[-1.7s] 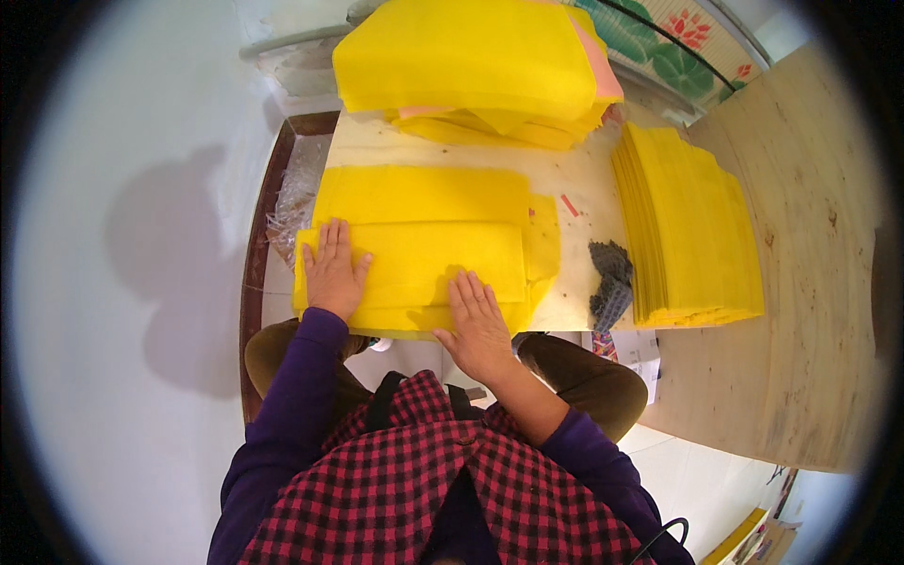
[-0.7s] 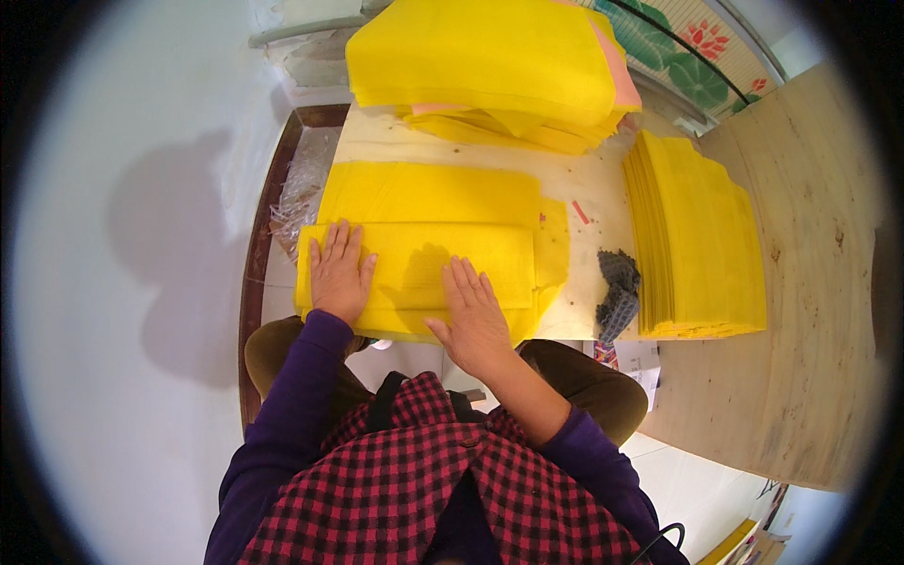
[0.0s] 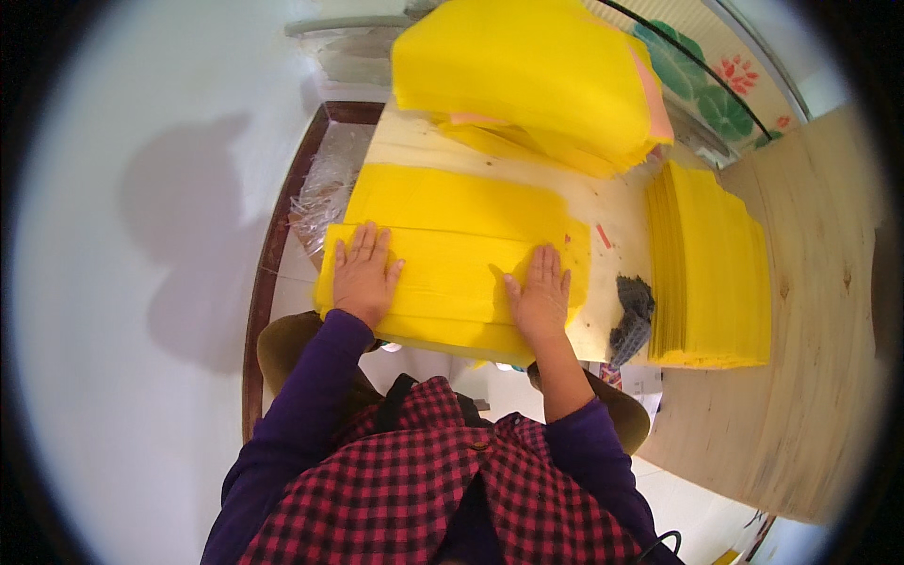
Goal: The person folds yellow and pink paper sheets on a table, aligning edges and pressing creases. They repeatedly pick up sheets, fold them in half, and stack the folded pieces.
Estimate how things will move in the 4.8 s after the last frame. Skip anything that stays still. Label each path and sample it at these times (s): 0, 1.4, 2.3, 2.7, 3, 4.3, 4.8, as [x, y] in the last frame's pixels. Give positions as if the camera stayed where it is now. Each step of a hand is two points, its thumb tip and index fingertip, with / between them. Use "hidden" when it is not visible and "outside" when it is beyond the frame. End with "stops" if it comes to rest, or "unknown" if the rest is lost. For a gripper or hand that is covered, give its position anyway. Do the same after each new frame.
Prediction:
folded yellow sheet: [445, 278] [407, 276] [542, 180] [557, 176] [565, 268] [722, 272] [713, 273]
left hand: [396, 264]/[382, 231] [305, 239]/[297, 224] [525, 200]/[526, 168] [526, 219]/[531, 183] [536, 238]/[545, 196] [707, 197]/[705, 197] [696, 200]/[694, 194]
right hand: [506, 277]/[543, 248] [421, 246]/[429, 230] [571, 214]/[575, 184] [557, 232]/[552, 212] [589, 290]/[580, 264] [720, 340]/[730, 333] [722, 334]/[730, 328]

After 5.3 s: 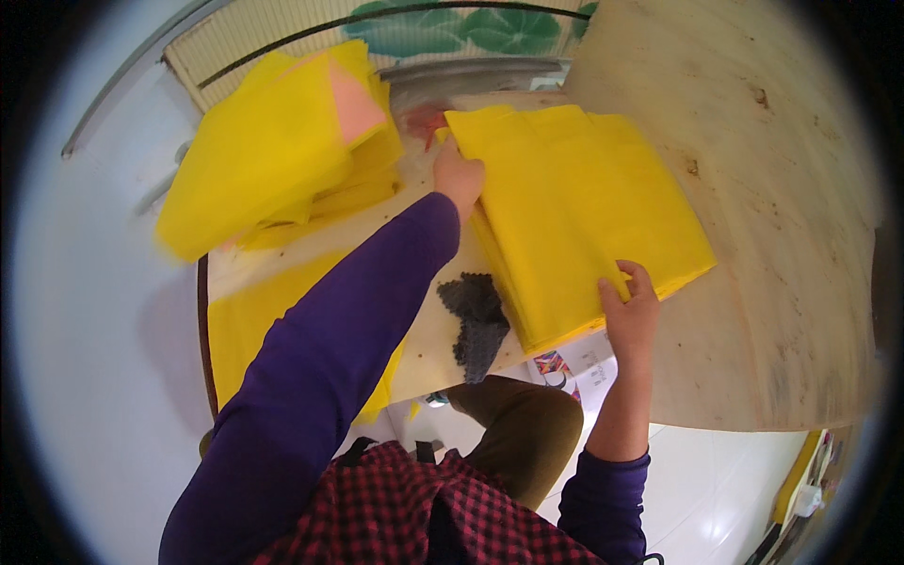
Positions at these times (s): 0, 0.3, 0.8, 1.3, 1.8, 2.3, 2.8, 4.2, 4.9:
folded yellow sheet: [537, 226] [514, 228] stops
flat yellow sheet: [254, 325] [254, 325] [254, 325] [323, 329] [320, 330] [307, 338] [299, 345] [294, 345] [283, 348]
left hand: [483, 156]/[479, 136] [422, 192]/[416, 152] [211, 401]/[205, 386] [238, 408]/[232, 397] [239, 410]/[237, 407] [248, 427]/[237, 418] [235, 422]/[233, 420] [219, 389]/[217, 380] [237, 400]/[238, 391]
right hand: [607, 280]/[619, 264] [616, 302]/[632, 280] [439, 379]/[436, 366] [425, 398]/[423, 389] [413, 411]/[412, 403] [408, 419]/[406, 413] [406, 424]/[406, 417] [403, 420]/[404, 415] [373, 409]/[372, 404]

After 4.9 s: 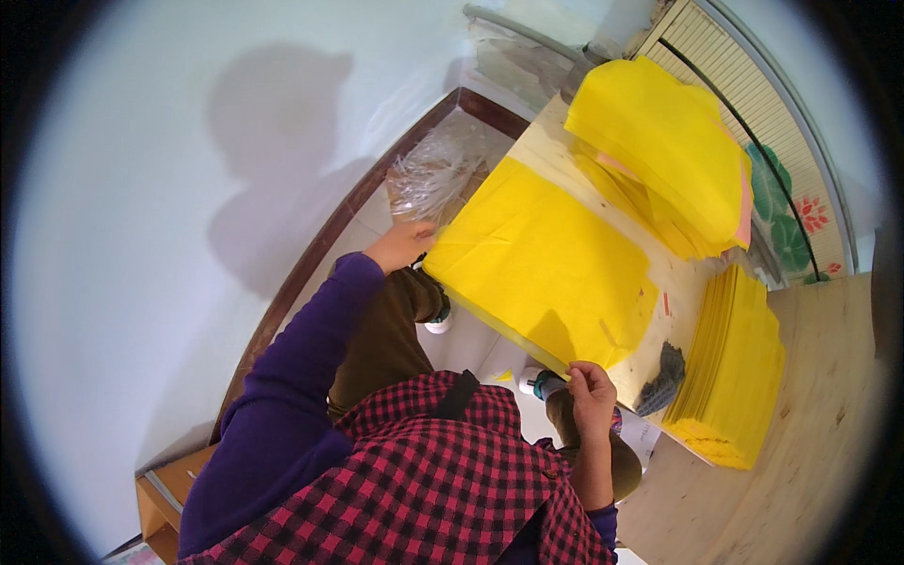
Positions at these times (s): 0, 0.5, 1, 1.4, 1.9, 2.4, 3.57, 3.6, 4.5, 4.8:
thin yellow scrap strip: hidden [445, 233] [447, 215] [405, 190] hidden hidden hidden hidden hidden hidden
left hand: [432, 240]/[433, 232] [442, 227]/[441, 225] [427, 222]/[426, 223] [379, 193]/[371, 169] [442, 245]/[440, 220] [451, 237]/[450, 207] [450, 213]/[453, 197] [452, 217]/[457, 201] [479, 213]/[494, 204] [465, 225]/[480, 218]
right hand: [572, 372]/[570, 367] [556, 350]/[555, 345] [554, 350]/[553, 345] [568, 365]/[565, 360] [589, 374]/[587, 369] [604, 365]/[606, 361] [613, 330]/[620, 323] [614, 331]/[620, 324] [608, 303]/[613, 288] [602, 317]/[607, 302]

